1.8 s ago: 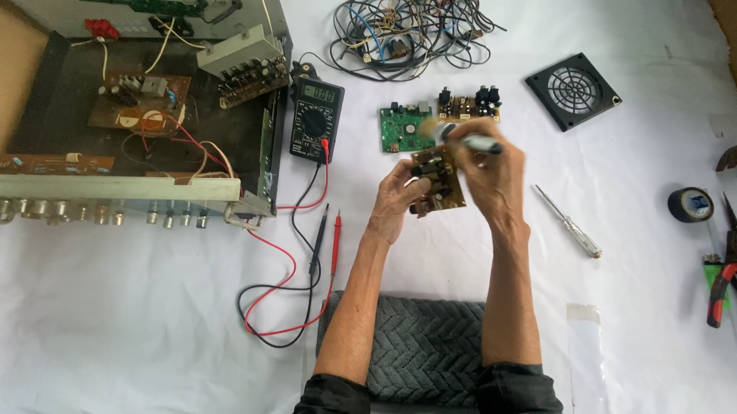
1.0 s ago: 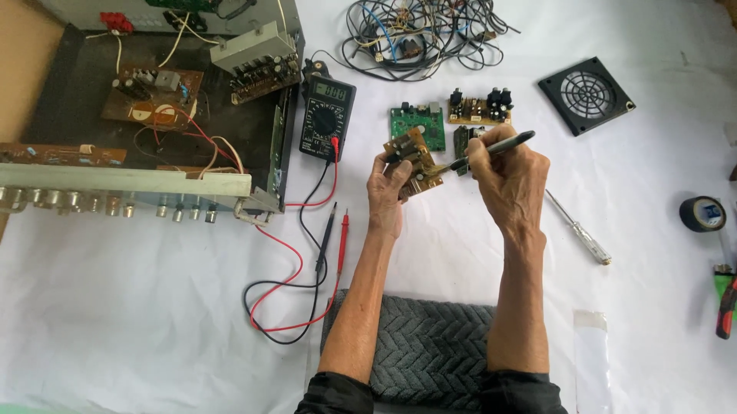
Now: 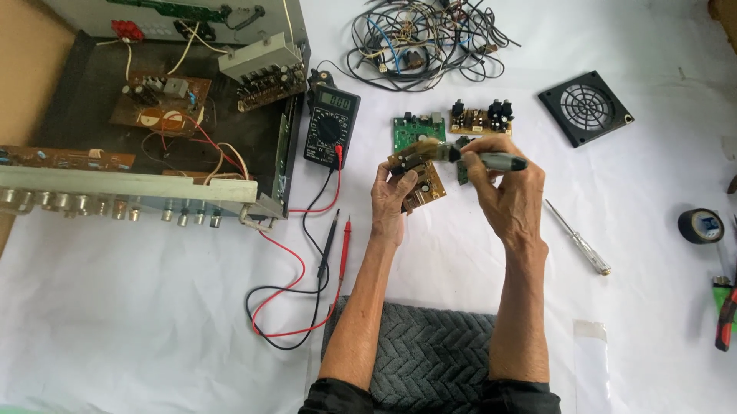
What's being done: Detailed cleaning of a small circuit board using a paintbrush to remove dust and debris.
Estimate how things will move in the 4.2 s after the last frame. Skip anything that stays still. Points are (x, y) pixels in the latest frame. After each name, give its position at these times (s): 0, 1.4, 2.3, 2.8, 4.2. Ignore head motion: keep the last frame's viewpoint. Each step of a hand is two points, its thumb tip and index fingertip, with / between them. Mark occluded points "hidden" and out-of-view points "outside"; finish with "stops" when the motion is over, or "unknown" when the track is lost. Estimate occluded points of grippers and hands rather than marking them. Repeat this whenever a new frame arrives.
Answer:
small brown circuit board with a knob: (417, 178) (423, 176) (419, 171) (421, 172) (415, 161)
paintbrush with gray and black handle: (470, 156) (494, 153) (500, 150) (496, 152) (476, 155)
left hand: (415, 170)/(405, 164) (419, 177)/(398, 160) (424, 180)/(401, 158) (429, 183)/(405, 162) (415, 174)/(393, 158)
right hand: (470, 151)/(468, 150) (486, 145)/(489, 150) (495, 136)/(495, 145) (495, 136)/(495, 146) (468, 149)/(467, 153)

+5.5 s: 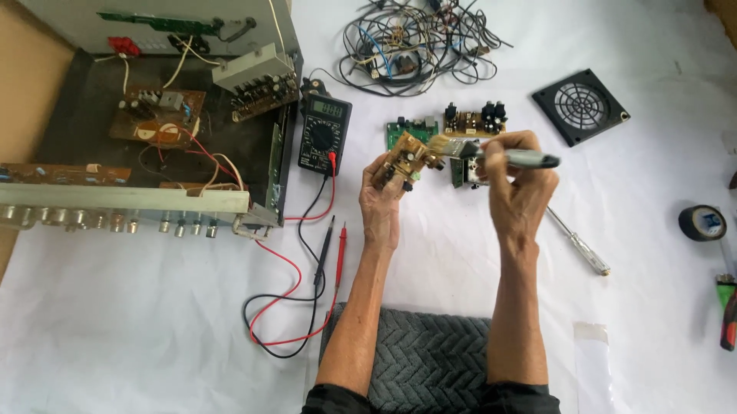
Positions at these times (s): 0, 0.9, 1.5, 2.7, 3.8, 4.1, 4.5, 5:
small brown circuit board with a knob: (405, 161) (414, 175) (428, 183) (424, 191) (424, 173) (422, 174) (416, 175) (416, 180)
paintbrush with gray and black handle: (493, 154) (473, 153) (477, 153) (458, 160) (486, 154) (481, 152) (467, 160) (468, 165)
left hand: (401, 175)/(387, 154) (409, 177)/(392, 163) (429, 188)/(410, 166) (426, 183)/(412, 167) (412, 180)/(411, 154) (404, 177)/(400, 163) (412, 176)/(401, 166) (418, 177)/(406, 164)
right hand: (493, 142)/(487, 144) (470, 146)/(469, 148) (474, 145)/(474, 149) (451, 155)/(453, 156) (481, 145)/(482, 150) (477, 147)/(478, 152) (462, 151)/(464, 154) (459, 170)/(457, 161)

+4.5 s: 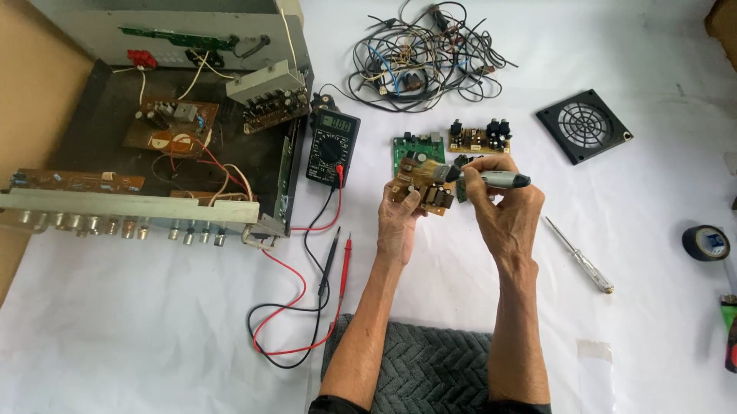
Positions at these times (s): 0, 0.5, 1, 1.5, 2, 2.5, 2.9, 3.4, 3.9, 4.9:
small brown circuit board with a knob: (421, 189) (421, 194) (411, 188) (413, 186) (418, 191) (417, 187) (415, 190) (403, 186) stops
paintbrush with gray and black handle: (472, 176) (473, 181) (447, 190) (454, 188) (464, 179) (455, 183) (475, 182) (469, 189) (467, 188) (478, 175)
left hand: (418, 190)/(407, 179) (423, 190)/(411, 177) (415, 188)/(405, 180) (421, 195)/(410, 185) (425, 196)/(412, 185) (427, 196)/(413, 184) (421, 192)/(413, 181) (400, 186)/(396, 173) (397, 187)/(390, 174) (395, 187)/(389, 175)
right hand: (467, 167)/(469, 169) (464, 186)/(462, 177) (444, 200)/(436, 192) (445, 189)/(441, 184) (459, 177)/(455, 174) (447, 180)/(444, 184) (469, 176)/(465, 177) (459, 199)/(453, 189) (459, 194)/(455, 186) (472, 171)/(466, 169)

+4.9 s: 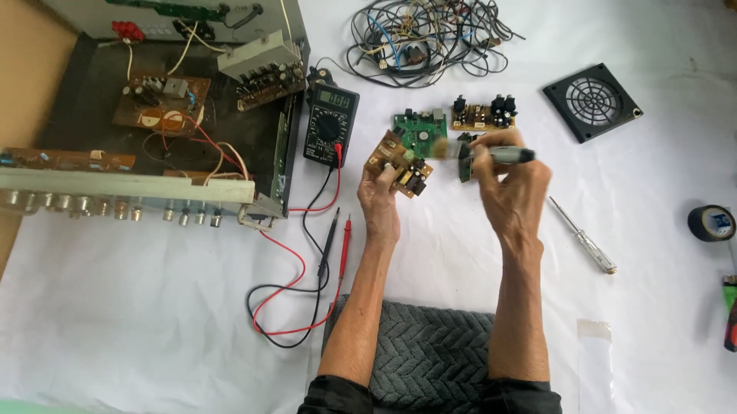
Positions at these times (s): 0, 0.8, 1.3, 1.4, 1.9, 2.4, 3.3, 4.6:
small brown circuit board with a knob: (400, 164) (409, 169) (405, 167) (406, 168) (409, 171) (414, 167) (419, 174) (430, 179)
paintbrush with gray and black handle: (484, 152) (478, 156) (464, 153) (482, 150) (493, 147) (499, 144) (472, 150) (486, 151)
left hand: (396, 166)/(389, 153) (407, 174)/(401, 157) (403, 169)/(394, 157) (403, 169)/(397, 157) (410, 167)/(403, 156) (415, 171)/(408, 160) (428, 170)/(424, 158) (424, 172)/(416, 160)
right hand: (477, 148)/(471, 145) (481, 141)/(474, 146) (465, 146)/(460, 149) (479, 141)/(474, 143) (493, 136)/(488, 142) (493, 137)/(485, 137) (469, 142)/(466, 148) (487, 143)/(482, 146)

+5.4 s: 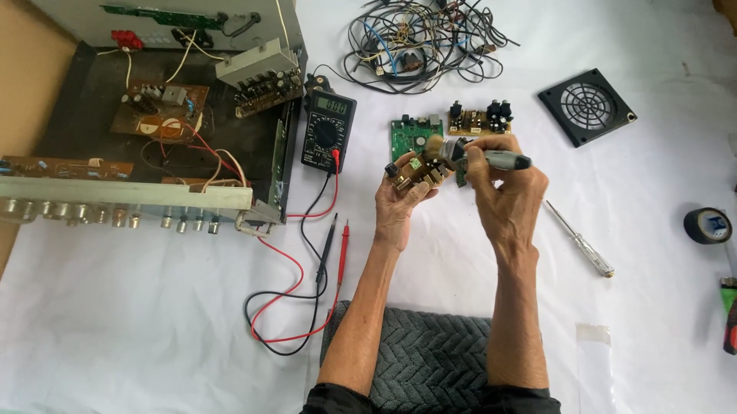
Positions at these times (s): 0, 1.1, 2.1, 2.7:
small brown circuit board with a knob: (417, 173) (403, 167) (386, 166) (400, 166)
paintbrush with gray and black handle: (478, 155) (481, 156) (479, 161) (497, 154)
left hand: (427, 183)/(410, 154) (418, 177)/(395, 155) (389, 173)/(376, 155) (407, 176)/(387, 157)
right hand: (471, 147)/(468, 151) (479, 149)/(471, 149) (476, 152)/(469, 152) (491, 148)/(484, 148)

